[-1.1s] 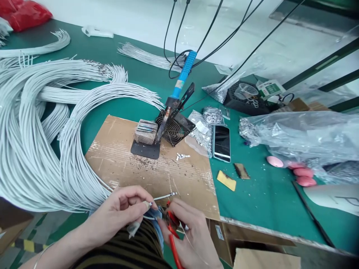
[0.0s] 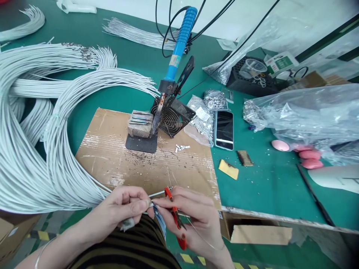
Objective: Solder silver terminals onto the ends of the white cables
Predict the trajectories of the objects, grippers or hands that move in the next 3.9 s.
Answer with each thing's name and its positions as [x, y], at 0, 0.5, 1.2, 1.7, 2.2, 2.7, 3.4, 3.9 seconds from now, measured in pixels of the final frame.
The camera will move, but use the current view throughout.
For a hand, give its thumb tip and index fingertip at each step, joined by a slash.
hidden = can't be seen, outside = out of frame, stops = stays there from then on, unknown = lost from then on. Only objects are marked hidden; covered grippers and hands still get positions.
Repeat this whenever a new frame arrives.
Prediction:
red-handled scissors: [175, 215] [222, 204] [169, 212] [170, 211] [232, 192] [285, 186] stops
white cable: [146, 204] [143, 198] [144, 196] [144, 195] [142, 189] [146, 185] [158, 182] [157, 182]
thin solder wire: [199, 234] [237, 229] [188, 229] [188, 230] hidden hidden [200, 205] [201, 205]
left hand: [152, 198]/[150, 216] [148, 192]/[150, 207] [151, 191]/[150, 203] [152, 190]/[151, 204] [150, 182]/[153, 193] [152, 178]/[149, 190] [165, 180]/[160, 189] [164, 183]/[162, 191]
right hand: [158, 203]/[150, 207] [191, 187]/[189, 196] [162, 205]/[174, 215] [163, 203]/[174, 217] [218, 171]/[224, 193] unknown

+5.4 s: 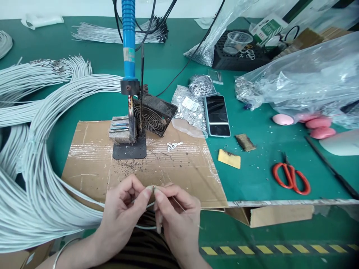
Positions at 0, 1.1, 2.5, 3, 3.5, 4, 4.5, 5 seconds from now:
white cable: [144, 192] [135, 190] [127, 175] [127, 178] [127, 178] [127, 179] stops
thin solder wire: [183, 208] hidden [190, 188] [177, 191] [178, 190] [177, 191] [172, 207] [169, 211]
small silver terminal: hidden hidden [165, 155] [143, 172] [144, 172] [144, 173] stops
left hand: [153, 185]/[144, 204] [144, 181]/[142, 187] [137, 166]/[137, 173] [138, 168]/[137, 176] [138, 171]/[138, 178] stops
right hand: [154, 189]/[150, 198] [168, 173]/[171, 189] [166, 156]/[168, 159] [147, 176]/[143, 172] [148, 176]/[144, 173] [147, 177]/[143, 173] [150, 179]/[143, 176] [154, 178]/[147, 177]

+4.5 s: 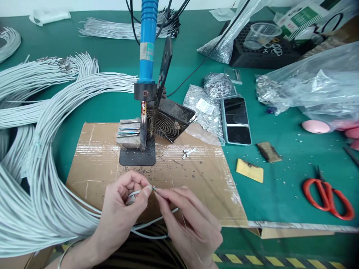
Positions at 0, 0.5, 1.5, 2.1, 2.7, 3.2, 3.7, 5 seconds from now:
white cable: [136, 193] [138, 194] [139, 188] [140, 184] [129, 170] [128, 164] [128, 164] [127, 161]
thin solder wire: [190, 235] [186, 240] [197, 201] [181, 196] [180, 187] [174, 179] [174, 178] [174, 176]
small silver terminal: [154, 189] [156, 189] [158, 184] [161, 181] [146, 163] [145, 156] stops
left hand: [149, 182]/[148, 191] [150, 183]/[148, 192] [152, 183]/[153, 189] [153, 180]/[153, 185] [142, 164]/[140, 169] [141, 157]/[140, 161] [140, 159]/[140, 163] [141, 154]/[139, 157]
right hand: [160, 193]/[154, 193] [166, 193]/[159, 194] [160, 180]/[158, 184] [178, 176]/[163, 167] [167, 168]/[167, 180] [156, 164]/[158, 173] [155, 164]/[159, 172] [154, 160]/[159, 169]

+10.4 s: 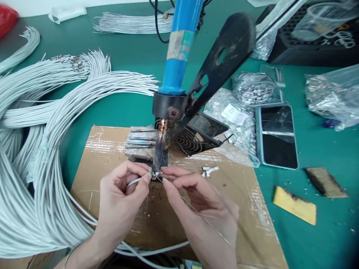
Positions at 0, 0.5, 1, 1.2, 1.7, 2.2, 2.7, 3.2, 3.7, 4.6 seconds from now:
thin solder wire: [196, 211] [197, 212] [197, 212] [197, 212] [197, 213] [197, 213] [199, 214] [198, 221] stops

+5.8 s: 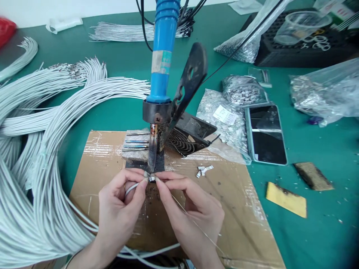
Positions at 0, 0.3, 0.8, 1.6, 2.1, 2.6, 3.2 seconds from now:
white cable: [132, 188] [136, 205] [156, 256] outside outside [160, 265] outside
thin solder wire: [191, 219] [197, 234] outside outside outside outside outside
small silver terminal: [152, 179] [159, 194] [164, 241] [165, 263] [167, 258] [170, 256] [181, 266]
left hand: [146, 179]/[147, 185] [150, 195]/[151, 199] [163, 264]/[156, 248] outside/[154, 267] outside/[157, 263] [161, 267]/[159, 262] [170, 268]/outside
right hand: [161, 181]/[161, 191] [170, 187]/[164, 200] [168, 226]/[167, 248] [172, 245]/outside [172, 242]/[173, 267] [177, 246]/[176, 268] [193, 260]/outside

